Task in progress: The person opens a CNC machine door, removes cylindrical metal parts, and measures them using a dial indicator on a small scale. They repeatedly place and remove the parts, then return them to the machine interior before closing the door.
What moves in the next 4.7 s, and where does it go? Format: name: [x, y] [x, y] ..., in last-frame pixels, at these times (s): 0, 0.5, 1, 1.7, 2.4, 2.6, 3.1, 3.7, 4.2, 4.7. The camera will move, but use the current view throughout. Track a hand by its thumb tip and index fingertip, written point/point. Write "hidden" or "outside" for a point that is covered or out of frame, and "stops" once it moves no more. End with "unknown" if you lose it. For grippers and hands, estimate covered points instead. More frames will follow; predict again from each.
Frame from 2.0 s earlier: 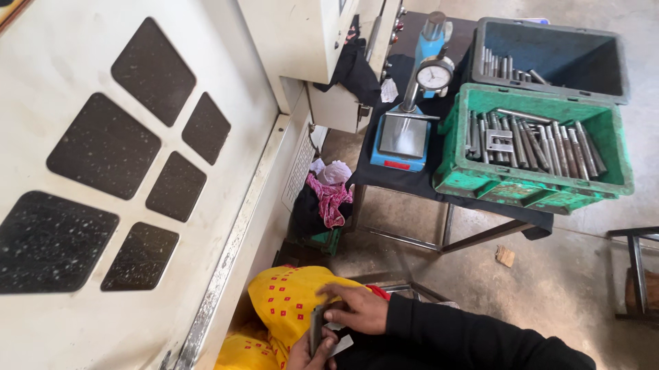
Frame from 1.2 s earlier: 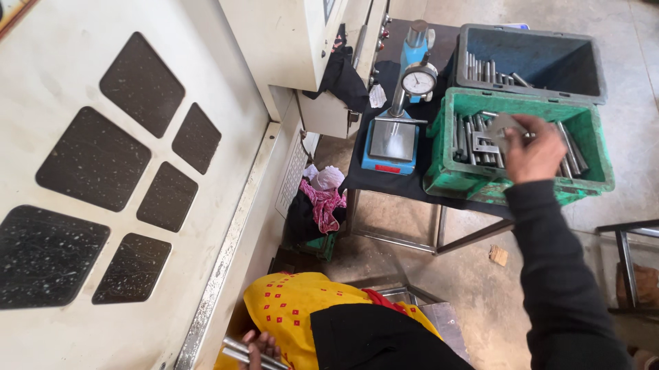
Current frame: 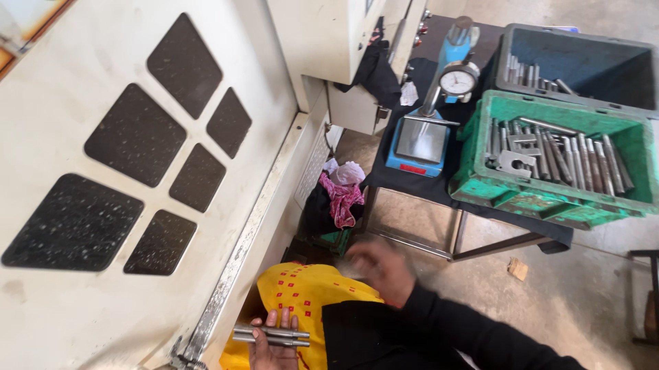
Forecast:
steel rod: [271, 340] [275, 340] [274, 334] [265, 339] outside outside [33, 363] outside outside outside
steel rod: [271, 331] [275, 332] [271, 326] [265, 330] [259, 315] [222, 273] [148, 325] [142, 297] [154, 289] [158, 286]
left hand: [252, 320]/[257, 314] [256, 332]/[265, 316] [253, 330]/[259, 312] [248, 337]/[253, 323] outside/[213, 354] outside [44, 361]/[18, 344] [51, 365]/[10, 360] outside outside
right hand: [359, 263]/[355, 255] [300, 354]/[282, 327] [292, 343]/[272, 320] [291, 339]/[276, 326] [268, 323]/[256, 325] [207, 290]/[207, 292] [111, 335]/[136, 322] [140, 317]/[165, 313] [150, 316]/[169, 310] [150, 315]/[173, 308]

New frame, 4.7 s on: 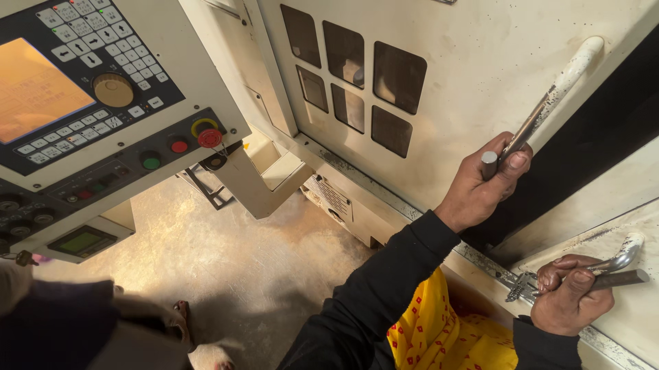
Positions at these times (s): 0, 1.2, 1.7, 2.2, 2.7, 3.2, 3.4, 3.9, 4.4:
steel rod: [488, 164] [535, 189] [538, 197] [545, 206] [548, 207] [533, 209] [531, 211] [523, 206] [521, 205]
steel rod: [610, 281] [587, 266] [589, 270] [588, 276] [593, 284] [593, 291] [589, 287] [577, 279] [575, 277]
left hand: [522, 157]/[524, 169] [569, 191]/[569, 193] [572, 202]/[574, 192] [580, 207]/[581, 190] [579, 214]/[590, 190] [563, 218]/[579, 196] [563, 214]/[576, 196] [556, 208]/[566, 190] [556, 206]/[567, 189]
right hand: [585, 274]/[556, 275] [563, 261]/[537, 259] [564, 264]/[538, 265] [565, 265]/[540, 274] [573, 270]/[550, 280] [566, 271]/[544, 279] [562, 269]/[540, 275] [552, 264]/[533, 262] [550, 261]/[532, 262]

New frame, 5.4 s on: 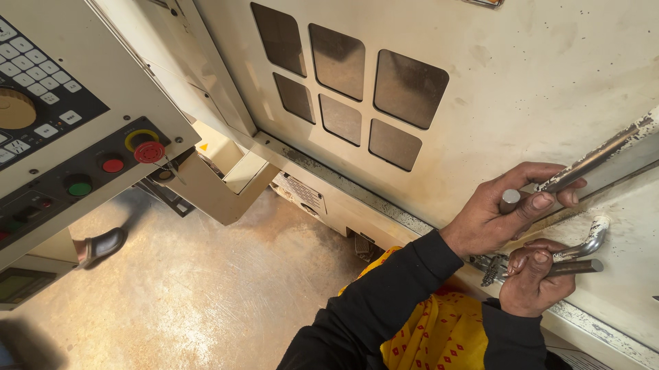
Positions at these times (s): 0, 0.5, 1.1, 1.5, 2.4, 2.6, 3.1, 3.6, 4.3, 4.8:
steel rod: [509, 201] [508, 201] [511, 201] [523, 195] [521, 198] [516, 201] [513, 207] [514, 209] [511, 208] [508, 206]
steel rod: [566, 268] [566, 268] [569, 268] [562, 267] [564, 270] [573, 272] [576, 277] [578, 280] [575, 278] [573, 278]

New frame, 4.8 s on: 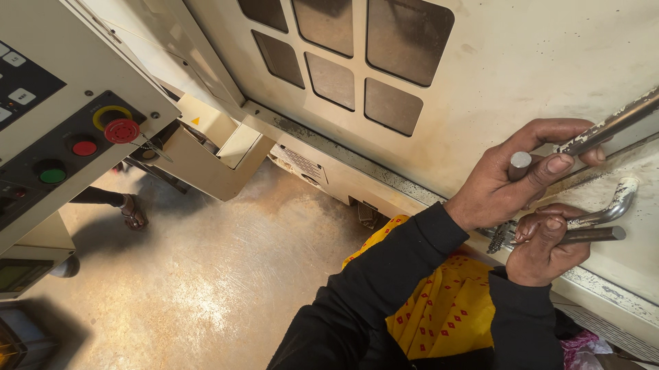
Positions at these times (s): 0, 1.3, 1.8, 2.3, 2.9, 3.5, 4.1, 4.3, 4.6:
steel rod: [519, 165] [508, 164] [505, 165] [498, 168] [512, 173] [499, 177] [486, 158] [480, 159] [481, 159]
steel rod: [585, 235] [581, 239] [580, 239] [575, 239] [568, 236] [538, 233] [505, 230] stops
left hand: [559, 168]/[569, 144] [547, 168]/[565, 145] [547, 169]/[565, 145] [543, 168]/[560, 142] [558, 173]/[577, 150] [540, 176]/[564, 142] [564, 153]/[592, 118] [553, 156]/[573, 121] [556, 152]/[571, 121]
right hand: [557, 223]/[532, 218] [552, 226]/[538, 216] [551, 227]/[538, 217] [547, 224]/[535, 214] [542, 220]/[528, 211] [518, 217]/[510, 210] [482, 216]/[468, 212] stops

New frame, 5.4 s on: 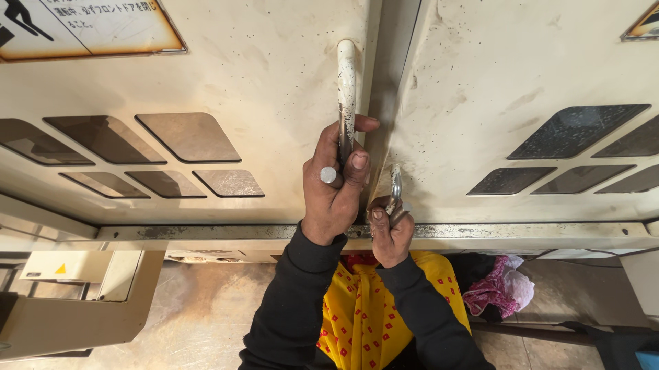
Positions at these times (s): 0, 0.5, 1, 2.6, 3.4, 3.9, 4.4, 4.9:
steel rod: [329, 177] [329, 174] [325, 169] hidden hidden [367, 188] [352, 190] [352, 197]
steel rod: [398, 213] [402, 213] [410, 208] [622, 247] [495, 205] [440, 177] [319, 55] [305, 43]
steel rod: hidden hidden hidden [330, 49] [371, 15] [372, 181] [354, 180] [354, 183]
cream sliding machine door with long handle: [192, 113] [190, 112] [187, 112] [216, 142] [130, 88] stops
cream sliding machine door with short chrome handle: [548, 116] [559, 111] [570, 108] outside hidden hidden hidden hidden
left hand: [365, 150]/[365, 122] [364, 148]/[364, 120] [359, 146]/[360, 122] [255, 190]/[259, 171] [370, 11]/[364, 18] [367, 187]/[374, 171] [353, 192]/[351, 170] [356, 197]/[351, 177]
right hand: [379, 210]/[372, 209] [382, 208]/[376, 207] [391, 211]/[385, 208] [657, 216]/[640, 212] [479, 195]/[468, 183] [429, 176]/[430, 168] [344, 43]/[345, 40] [297, 22]/[323, 10]

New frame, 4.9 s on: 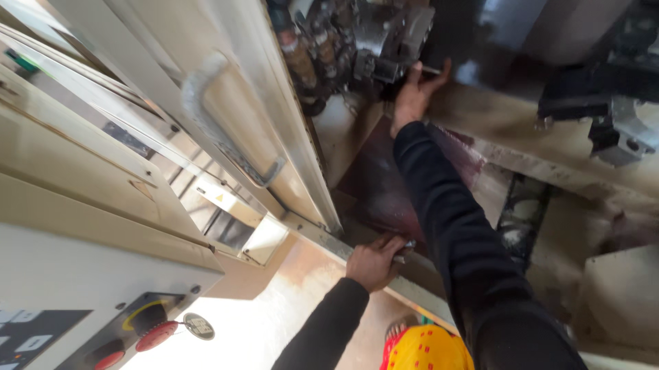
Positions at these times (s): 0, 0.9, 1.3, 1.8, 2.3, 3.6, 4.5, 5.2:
steel rod: [397, 258] [401, 258] [399, 253] [397, 242] [510, 346] outside outside outside
steel rod: [406, 246] [408, 243] [405, 240] [402, 234] [538, 346] outside outside outside
left hand: [402, 259]/[408, 236] [400, 259]/[406, 236] [399, 256]/[406, 230] [402, 241]/[407, 221] [540, 344]/[538, 321] outside outside outside
right hand: [426, 43]/[469, 35] [415, 61]/[457, 40] [413, 61]/[445, 36] [432, 95]/[436, 94] [508, 356]/[516, 328] outside outside outside

